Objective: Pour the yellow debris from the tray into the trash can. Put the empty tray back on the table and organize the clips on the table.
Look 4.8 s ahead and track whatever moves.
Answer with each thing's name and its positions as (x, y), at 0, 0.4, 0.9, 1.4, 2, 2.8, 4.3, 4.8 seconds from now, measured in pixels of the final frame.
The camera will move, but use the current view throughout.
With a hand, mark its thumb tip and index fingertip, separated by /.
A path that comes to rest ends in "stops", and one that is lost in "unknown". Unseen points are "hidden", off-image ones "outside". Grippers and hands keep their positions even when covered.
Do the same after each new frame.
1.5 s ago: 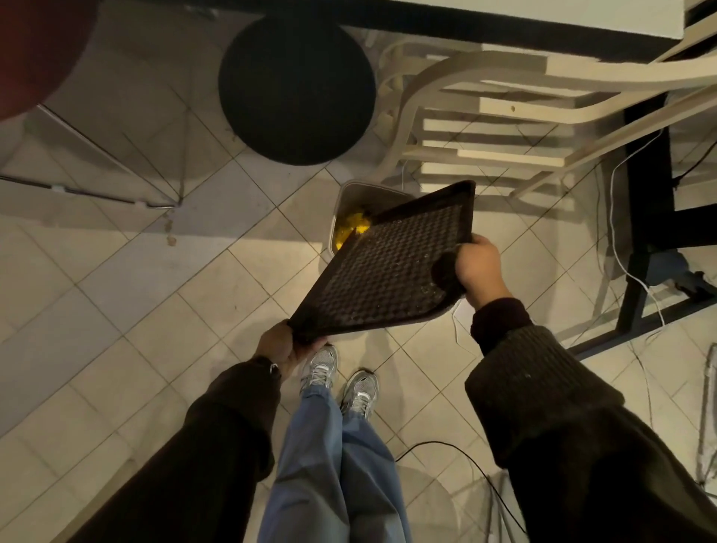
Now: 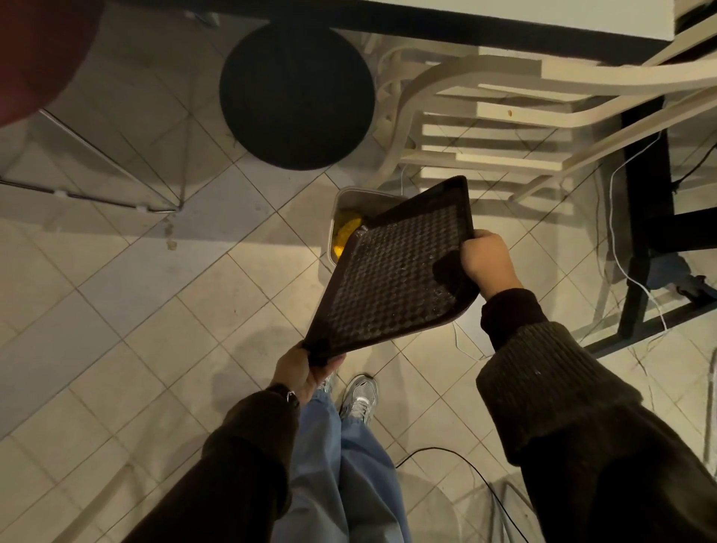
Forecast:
dark brown plastic tray: (394, 274) (391, 303) outside (70, 127) outside outside outside outside
left hand: (320, 354)/(329, 342) (289, 377)/(300, 369) unknown
right hand: (465, 244)/(456, 244) (472, 291)/(474, 283) unknown

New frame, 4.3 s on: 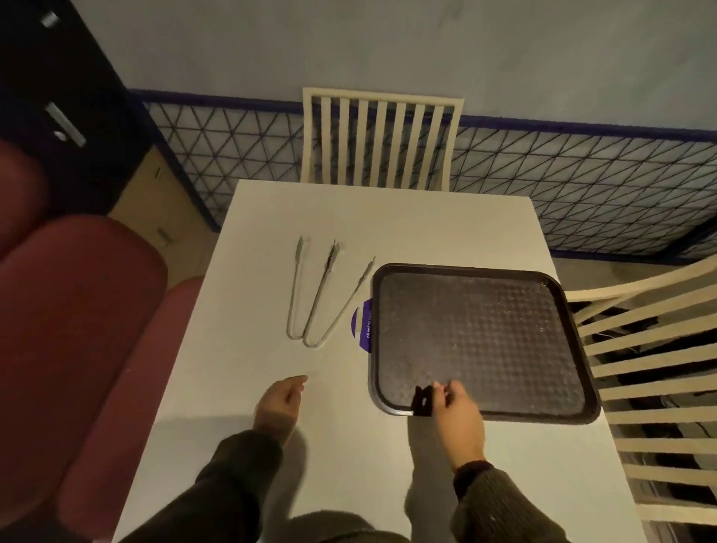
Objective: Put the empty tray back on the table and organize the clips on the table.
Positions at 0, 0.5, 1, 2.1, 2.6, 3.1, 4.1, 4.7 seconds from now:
metal tongs: (335, 299) (335, 299) (339, 330) (514, 339) stops
metal tongs: (308, 289) (308, 289) (308, 289) (308, 289) (308, 289) (308, 289) (312, 289) (432, 332)
left hand: (298, 391)/(303, 383) (222, 388)/(235, 376) (241, 375)/(254, 366) (380, 363)/(378, 354) (380, 372)/(378, 362) (350, 359)/(354, 354) (221, 388)/(236, 373) (321, 375)/(333, 368)
right hand: (438, 384)/(437, 399) (318, 318)/(338, 314) (328, 363)/(336, 356) (537, 384)/(540, 373) (525, 375)/(531, 369) (470, 352)/(479, 351) (312, 321)/(321, 312) (446, 368)/(450, 358)

